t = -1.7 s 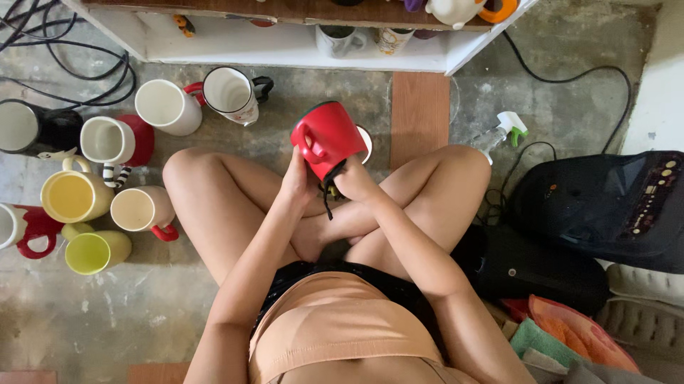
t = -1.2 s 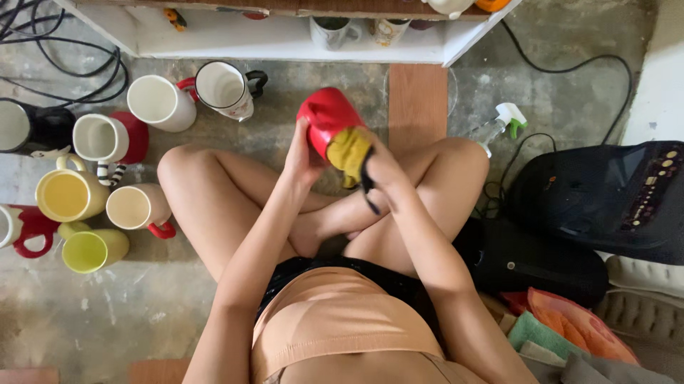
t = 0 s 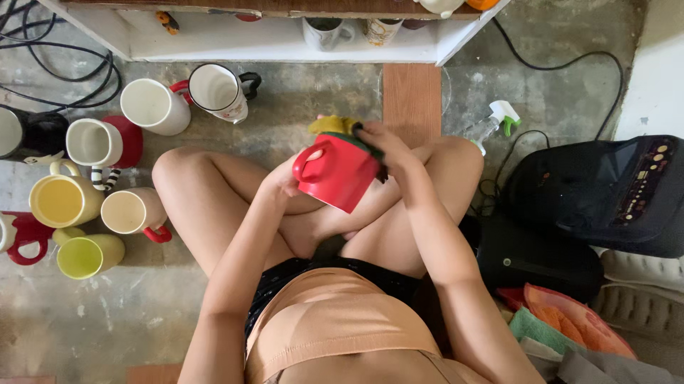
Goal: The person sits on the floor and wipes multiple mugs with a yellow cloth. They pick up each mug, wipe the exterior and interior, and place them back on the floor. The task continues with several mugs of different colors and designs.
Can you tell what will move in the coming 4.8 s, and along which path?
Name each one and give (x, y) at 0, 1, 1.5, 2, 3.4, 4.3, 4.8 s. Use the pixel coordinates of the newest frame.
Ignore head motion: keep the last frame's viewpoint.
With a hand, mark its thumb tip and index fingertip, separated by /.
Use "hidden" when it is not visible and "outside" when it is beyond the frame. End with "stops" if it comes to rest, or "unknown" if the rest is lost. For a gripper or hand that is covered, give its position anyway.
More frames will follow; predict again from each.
red mug: (338, 173) (331, 148) (317, 127) (330, 132) (374, 75) (413, 85) (410, 92)
yellow cloth with black trim: (342, 130) (360, 142) (397, 147) (368, 125) (394, 104) (421, 118) (428, 112)
brown mug with cream interior: (351, 137) (351, 137) (351, 137) (351, 137) (351, 137) (363, 100) (365, 87)
left hand: (321, 149)/(341, 150) (304, 130)/(332, 129) (280, 118)/(325, 113) (316, 139)/(302, 125) (351, 60)/(357, 86) (327, 100)/(325, 96) (331, 90)/(330, 90)
right hand: (361, 133)/(353, 136) (367, 143)/(364, 125) (395, 149)/(400, 124) (363, 152)/(366, 125) (387, 76)/(392, 75) (423, 95)/(425, 94) (426, 83)/(435, 81)

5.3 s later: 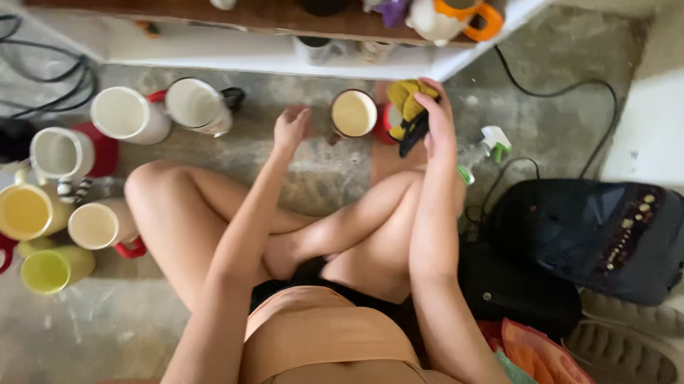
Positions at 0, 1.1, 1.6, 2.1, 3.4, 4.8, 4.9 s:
yellow cloth with black trim: (409, 110) (338, 147) (317, 146) (343, 193) (348, 182) (297, 215) (297, 219)
tall white printed mug with black handle: (199, 106) (222, 102) (262, 151) (295, 216) (298, 233) (223, 247) (224, 246)
left hand: (305, 112)/(304, 109) (249, 112)/(245, 111) (288, 162)/(273, 160) (260, 170)/(255, 201) (269, 214)/(264, 218) (277, 204)/(272, 204) (280, 205)/(270, 205)
right hand: (419, 94)/(423, 79) (343, 131)/(342, 122) (325, 147)/(333, 125) (330, 202)/(337, 177) (358, 209)/(369, 182) (299, 230)/(299, 207) (299, 231)/(298, 208)

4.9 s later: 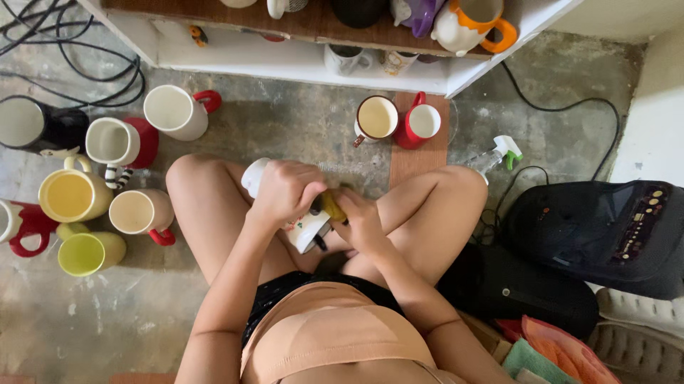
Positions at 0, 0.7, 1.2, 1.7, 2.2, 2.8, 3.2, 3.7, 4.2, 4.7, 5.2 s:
yellow cloth with black trim: (332, 206) (356, 213) (350, 218) (345, 221) (341, 225) (328, 232) (319, 237) hidden hidden hidden (331, 211)
tall white printed mug with black handle: (291, 207) (297, 170) (298, 174) (288, 175) (317, 182) (304, 172) (314, 179) (328, 182) (349, 176) (312, 188) (280, 155)
left hand: (328, 183)/(315, 186) (275, 174)/(280, 169) (314, 165)/(308, 169) (350, 182)/(320, 192) (307, 234)/(295, 219) (306, 173)/(274, 141) (294, 180)/(326, 157) (330, 171)/(318, 145) (312, 176)/(307, 136) (317, 171)/(264, 126) (251, 139)/(268, 127)
right hand: (333, 218)/(335, 195) (361, 199)/(357, 192) (317, 199)/(315, 185) (292, 189)/(294, 172) (309, 175)/(315, 156) (299, 184)/(291, 166) (328, 171)/(314, 153) (326, 174)/(311, 160) (346, 168)/(339, 149) (302, 188)/(288, 179) (351, 195)/(345, 178)

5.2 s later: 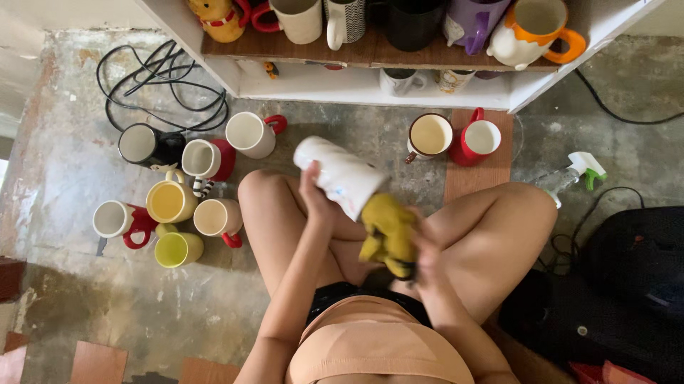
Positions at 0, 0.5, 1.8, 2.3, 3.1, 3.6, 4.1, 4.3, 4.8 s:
yellow cloth with black trim: (388, 233) (383, 197) (359, 260) (395, 196) (380, 229) (395, 188) (404, 181) stops
tall white printed mug with black handle: (340, 177) (358, 199) (361, 195) (366, 193) (376, 172) (377, 151) (384, 127) (385, 119) (393, 118)
left hand: (313, 163)/(329, 151) (326, 176)/(342, 156) (339, 196)/(305, 162) (332, 168)/(352, 168) (344, 155)/(370, 158) (363, 170)/(359, 143) (371, 142)/(366, 121) (372, 133)/(367, 115) (387, 128)/(380, 117)
right hand: (409, 216)/(404, 199) (387, 213)/(383, 187) (369, 215)/(358, 218) (395, 208)/(395, 195) (377, 191)/(379, 189) (385, 167)/(387, 168) (427, 158)/(410, 161) (425, 160)/(411, 161) (420, 162)/(407, 164)

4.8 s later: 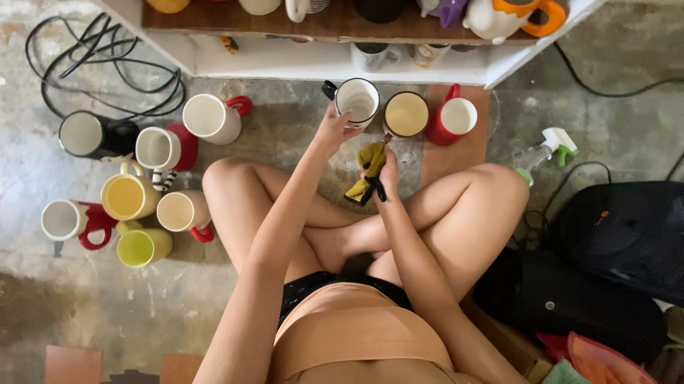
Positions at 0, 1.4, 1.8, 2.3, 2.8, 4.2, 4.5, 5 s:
yellow cloth with black trim: (370, 171) (366, 185) (350, 174) (294, 144) (361, 119) (394, 142) (378, 152) (369, 188)
white mug with red handle: (212, 118) (200, 120) (251, 128) (284, 141) (333, 162) (354, 171) (351, 169) (350, 194)
left hand: (353, 112)/(345, 99) (227, 99)/(233, 107) (230, 124)/(242, 140) (270, 160)/(282, 176) (296, 179)/(284, 204) (313, 169)/(305, 176) (334, 170)/(330, 177) (320, 176)/(316, 183)
right hand: (388, 147)/(375, 149) (377, 157)/(364, 161) (363, 163)/(365, 149) (295, 171)/(290, 146) (380, 121)/(370, 113) (403, 162)/(394, 144) (375, 178)/(380, 156) (358, 186)/(365, 171)

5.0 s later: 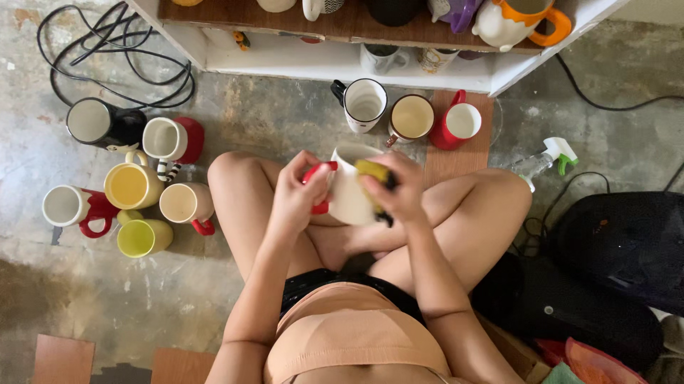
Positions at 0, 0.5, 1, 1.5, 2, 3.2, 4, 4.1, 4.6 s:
yellow cloth with black trim: (374, 179) (424, 178) (407, 180) (363, 186) (367, 190) (371, 199) (352, 273) (356, 276) (370, 260)
white mug with red handle: (356, 185) (384, 224) (365, 198) (340, 194) (342, 200) (323, 218) (360, 221) (359, 220) (360, 210)
left hand: (327, 166)/(323, 172) (337, 173)/(352, 178) (331, 165)/(327, 178) (331, 181)/(310, 171) (339, 192)/(348, 151) (321, 197)/(326, 181) (372, 238)/(353, 227) (367, 247)/(351, 236) (300, 231)/(310, 234)
right hand: (364, 177)/(371, 163) (444, 173)/(418, 175) (407, 167)/(396, 170) (349, 174)/(357, 172) (350, 184)/(357, 179) (327, 236)/(321, 224) (343, 224)/(330, 214) (344, 221)/(330, 211) (356, 202)/(339, 188)

